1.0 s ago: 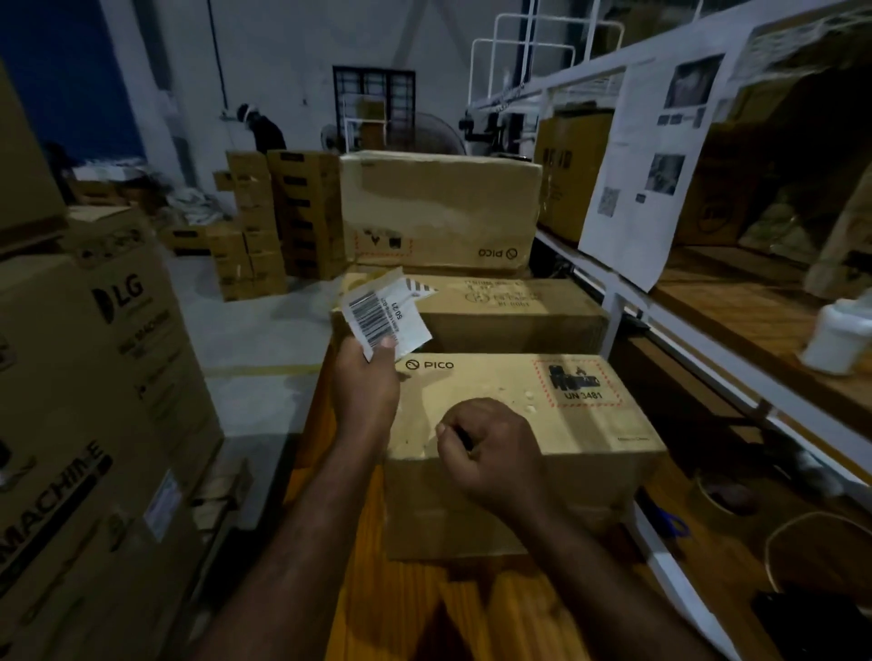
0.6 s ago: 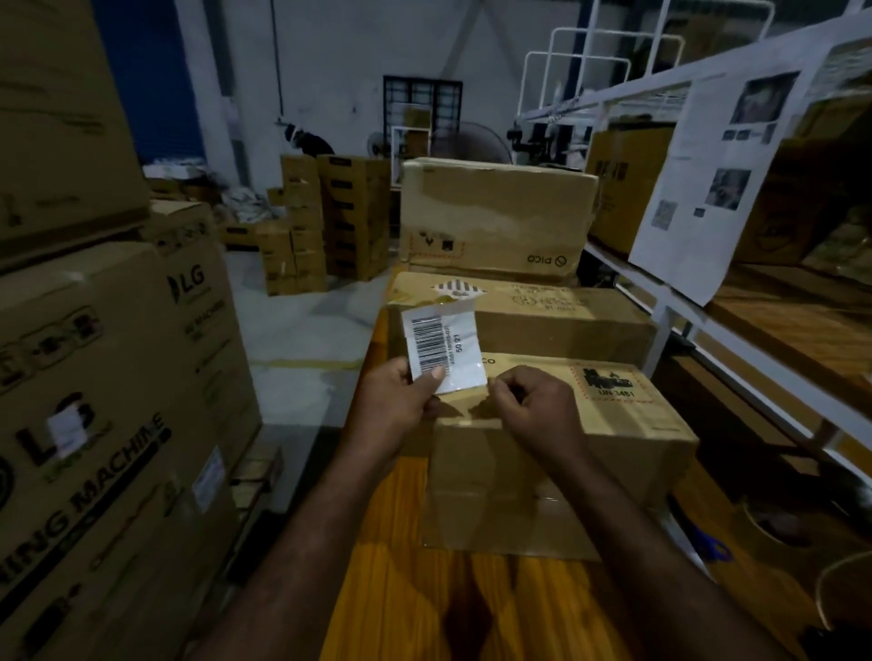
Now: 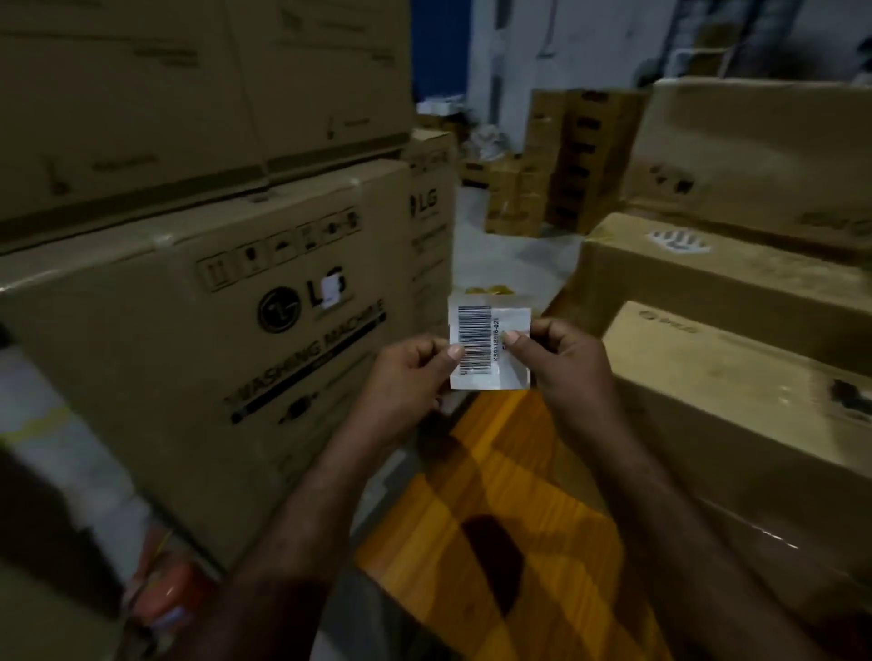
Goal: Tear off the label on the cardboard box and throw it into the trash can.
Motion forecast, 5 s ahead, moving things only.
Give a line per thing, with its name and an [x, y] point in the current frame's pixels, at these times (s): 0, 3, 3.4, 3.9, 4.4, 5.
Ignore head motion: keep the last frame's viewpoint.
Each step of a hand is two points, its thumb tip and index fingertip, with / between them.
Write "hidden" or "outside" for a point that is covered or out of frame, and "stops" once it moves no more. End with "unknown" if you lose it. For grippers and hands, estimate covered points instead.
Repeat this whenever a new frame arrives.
left hand: [456, 344]/[471, 356] outside outside unknown
right hand: [508, 332]/[506, 327] outside outside unknown

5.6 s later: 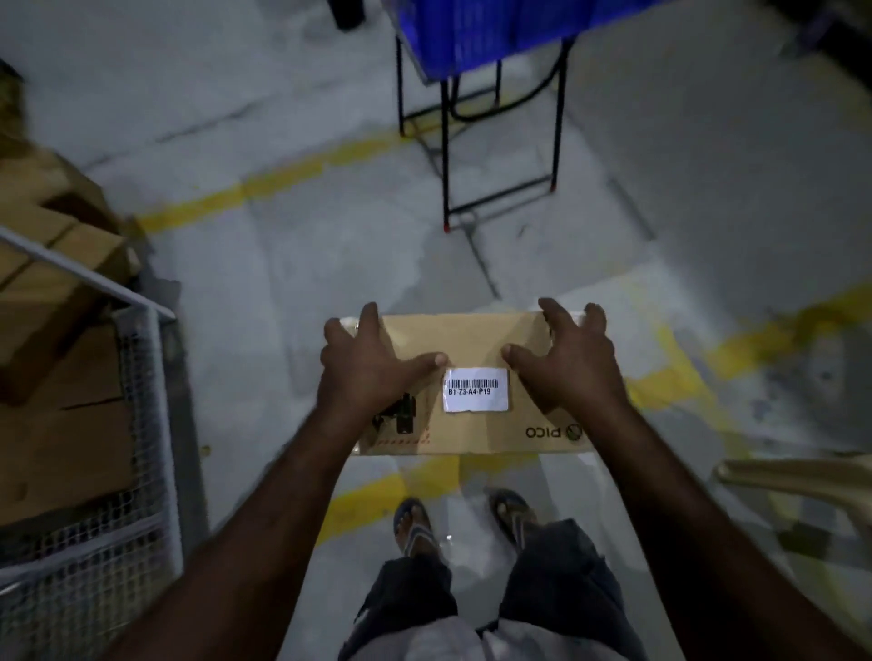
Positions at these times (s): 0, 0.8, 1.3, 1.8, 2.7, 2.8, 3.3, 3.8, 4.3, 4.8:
small taped PICO cardboard box: [467, 383] outside hidden hidden hidden hidden hidden hidden hidden hidden
white barcode label B1-Z3-A4-P19: [476, 390] outside hidden hidden hidden hidden hidden hidden hidden hidden
left hand: [443, 355]/[372, 302] outside unknown
right hand: [508, 348]/[544, 300] outside unknown

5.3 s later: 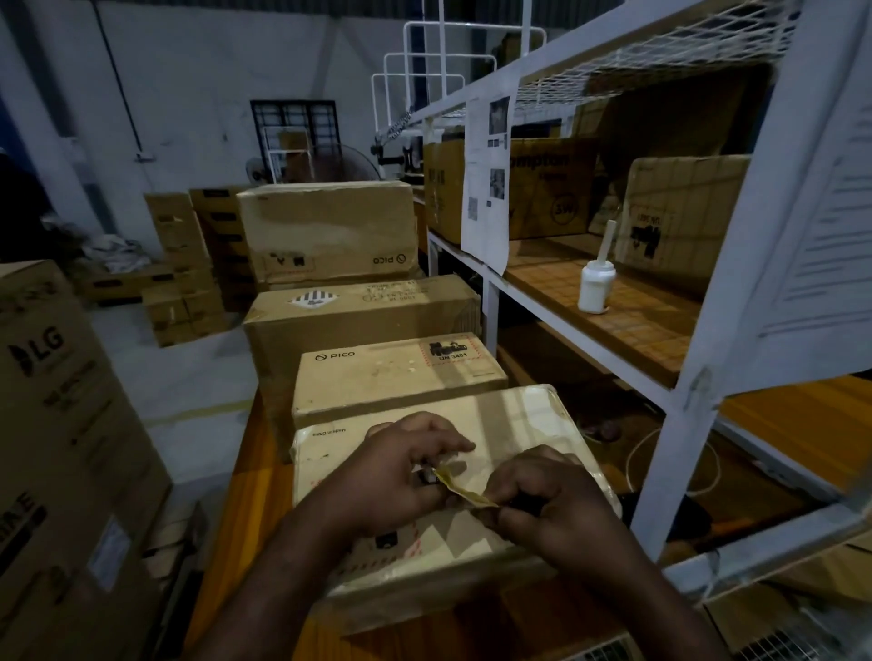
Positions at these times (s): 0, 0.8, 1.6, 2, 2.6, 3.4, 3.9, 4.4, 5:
small taped PICO cardboard box: [450, 504] [450, 504] [450, 504] [450, 504] [450, 504] [450, 504] [450, 504] [431, 509] [350, 304]
white barcode label B1-Z3-A4-P19: [459, 488] [424, 385] [404, 375] [396, 372] [399, 372] [402, 372] [401, 377] [324, 417] [89, 104]
left hand: [464, 494]/[478, 453] [414, 385]/[412, 380] [398, 382]/[394, 380] [390, 379]/[384, 384] [392, 377]/[385, 379] [396, 377]/[389, 380] [395, 382]/[389, 389] [328, 417]/[334, 427] [101, 113]/[117, 100]
right hand: [488, 515]/[487, 508] [437, 444]/[457, 447] [427, 505]/[451, 501] [398, 470]/[427, 446] [359, 518]/[401, 435] [418, 522]/[436, 454] [440, 488]/[440, 453] [471, 445]/[521, 408] [438, 212]/[511, 157]

